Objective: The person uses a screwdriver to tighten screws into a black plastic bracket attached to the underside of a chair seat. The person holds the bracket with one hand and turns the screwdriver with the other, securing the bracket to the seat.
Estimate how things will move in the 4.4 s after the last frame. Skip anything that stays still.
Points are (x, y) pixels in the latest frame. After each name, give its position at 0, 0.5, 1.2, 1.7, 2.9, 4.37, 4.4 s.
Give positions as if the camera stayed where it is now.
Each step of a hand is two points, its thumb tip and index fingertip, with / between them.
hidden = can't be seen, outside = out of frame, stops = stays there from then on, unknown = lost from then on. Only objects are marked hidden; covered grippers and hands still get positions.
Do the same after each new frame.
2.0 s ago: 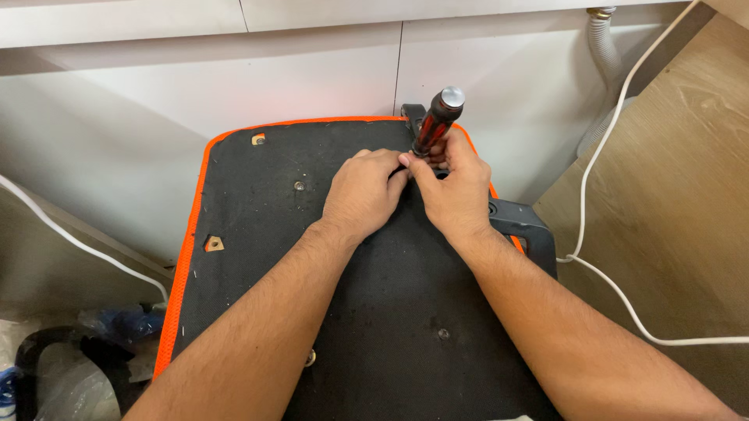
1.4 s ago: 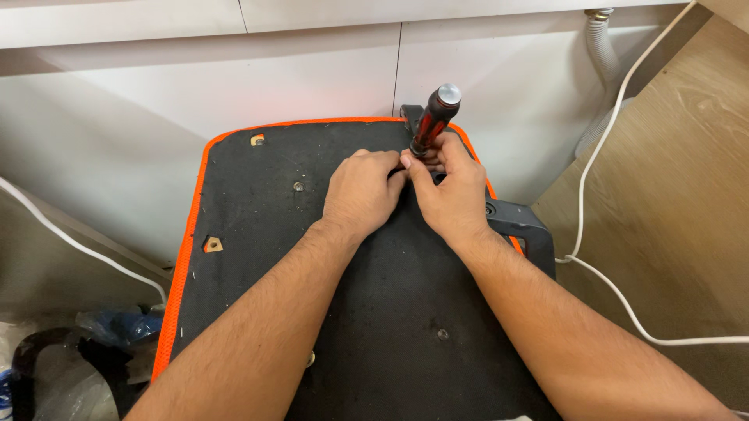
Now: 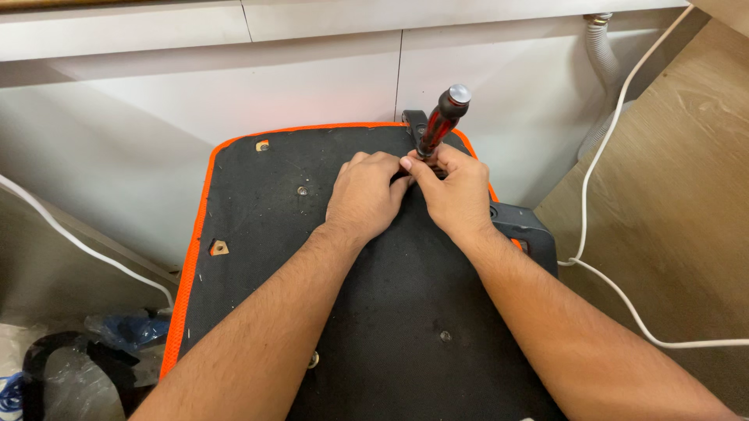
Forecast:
red and black screwdriver: (437, 129) (439, 131) (426, 140) (413, 130) (430, 111) (440, 111) (442, 112)
right hand: (408, 162)/(413, 160) (407, 161)/(412, 158) (407, 163)/(422, 152) (406, 163)/(416, 155) (409, 153)/(415, 137) (412, 155)/(421, 142) (413, 154)/(421, 141)

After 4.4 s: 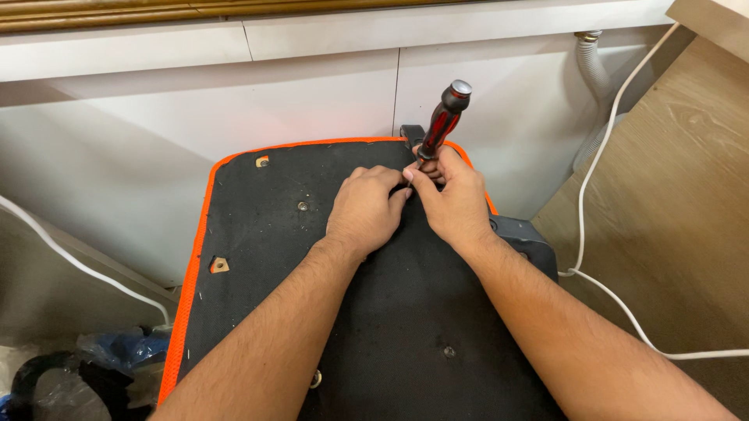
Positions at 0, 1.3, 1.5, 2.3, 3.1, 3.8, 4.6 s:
right hand: (410, 170)/(418, 158) (406, 174)/(429, 147) (410, 171)/(431, 145) (412, 174)/(429, 133) (409, 175)/(418, 157) (411, 171)/(420, 153) (413, 170)/(419, 148)

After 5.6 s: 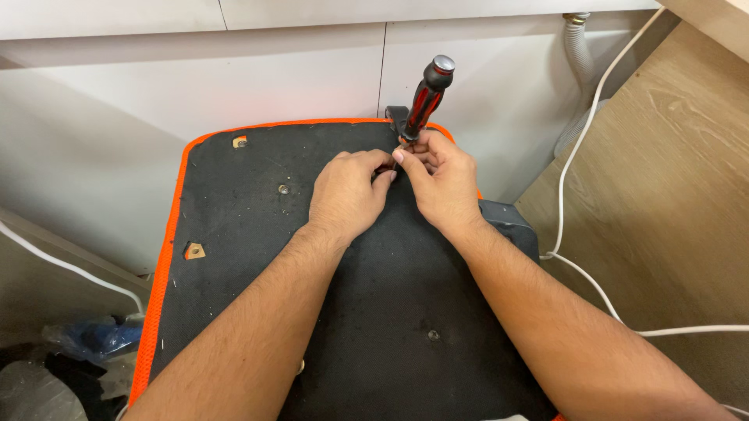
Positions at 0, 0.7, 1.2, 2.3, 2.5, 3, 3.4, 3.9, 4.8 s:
red and black screwdriver: (420, 112) (429, 115) (430, 113) (432, 111) (427, 111) (439, 114) (441, 118) stops
right hand: (400, 153)/(404, 143) (399, 153)/(405, 132) (400, 155)/(405, 139) (400, 152)/(405, 133) (396, 153)/(407, 137) (402, 152)/(409, 136) (399, 152)/(407, 133) (399, 149)/(407, 125) (407, 155)/(412, 117)

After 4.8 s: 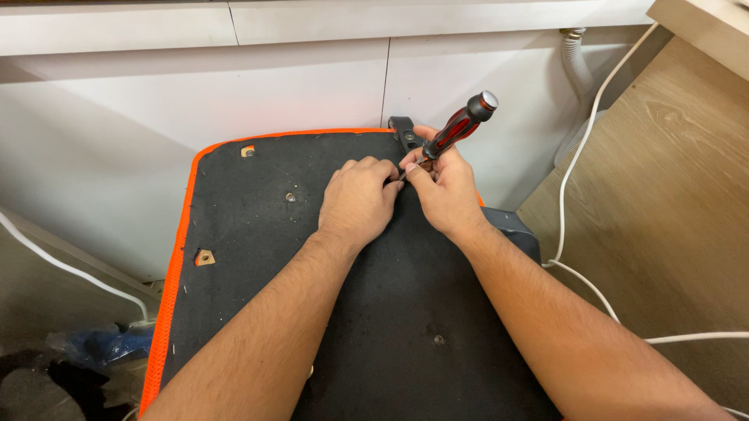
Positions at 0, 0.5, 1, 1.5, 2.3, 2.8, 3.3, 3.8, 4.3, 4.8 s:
red and black screwdriver: (447, 136) (444, 128) (432, 120) (404, 126) (423, 128) (426, 128) (424, 125) (428, 132) (432, 135) (456, 140)
right hand: (410, 167)/(415, 130) (409, 164)/(416, 132) (404, 161)/(406, 160) (397, 167)/(397, 161) (400, 166)/(404, 161) (397, 167)/(405, 166) (399, 166)/(401, 164) (400, 168)/(404, 158) (400, 168)/(402, 157) (415, 154)/(416, 147)

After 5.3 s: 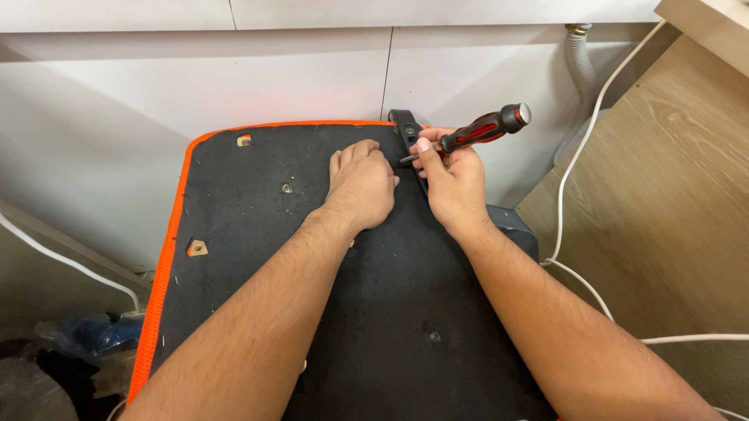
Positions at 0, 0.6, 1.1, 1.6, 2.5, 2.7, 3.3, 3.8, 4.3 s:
red and black screwdriver: (466, 136) (462, 136) (459, 136) (458, 137) (464, 124) (468, 126) (460, 122) stops
left hand: (395, 182)/(387, 174) (394, 182)/(381, 155) (394, 178)/(388, 168) (395, 182)/(393, 172) (392, 176)/(395, 152) (395, 181)/(400, 154) (387, 180)/(397, 152) (386, 176)/(393, 149) (386, 178)/(389, 147)

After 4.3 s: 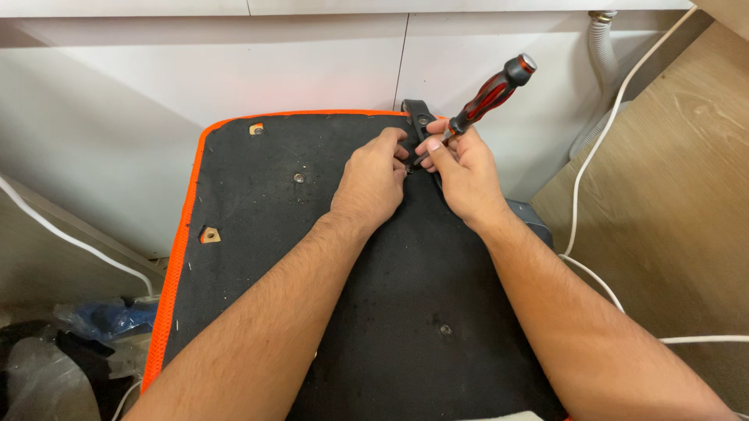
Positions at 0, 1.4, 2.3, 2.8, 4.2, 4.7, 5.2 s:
red and black screwdriver: (473, 111) (464, 107) (469, 113) (462, 107) (520, 93) (511, 102) (511, 125)
small dark screw: (408, 171) (409, 170) (411, 169) (412, 169) (405, 170) (395, 156) (404, 165)
left hand: (399, 170)/(402, 138) (397, 165)/(405, 142) (411, 180)/(408, 144) (422, 185)/(416, 153) (406, 174)/(410, 157) (392, 154)/(395, 138) (400, 169)/(409, 155)
right hand: (430, 138)/(427, 128) (426, 140)/(423, 144) (428, 139)/(421, 141) (418, 139)/(421, 146) (474, 122)/(470, 140) (463, 133)/(464, 126) (458, 143)/(477, 111)

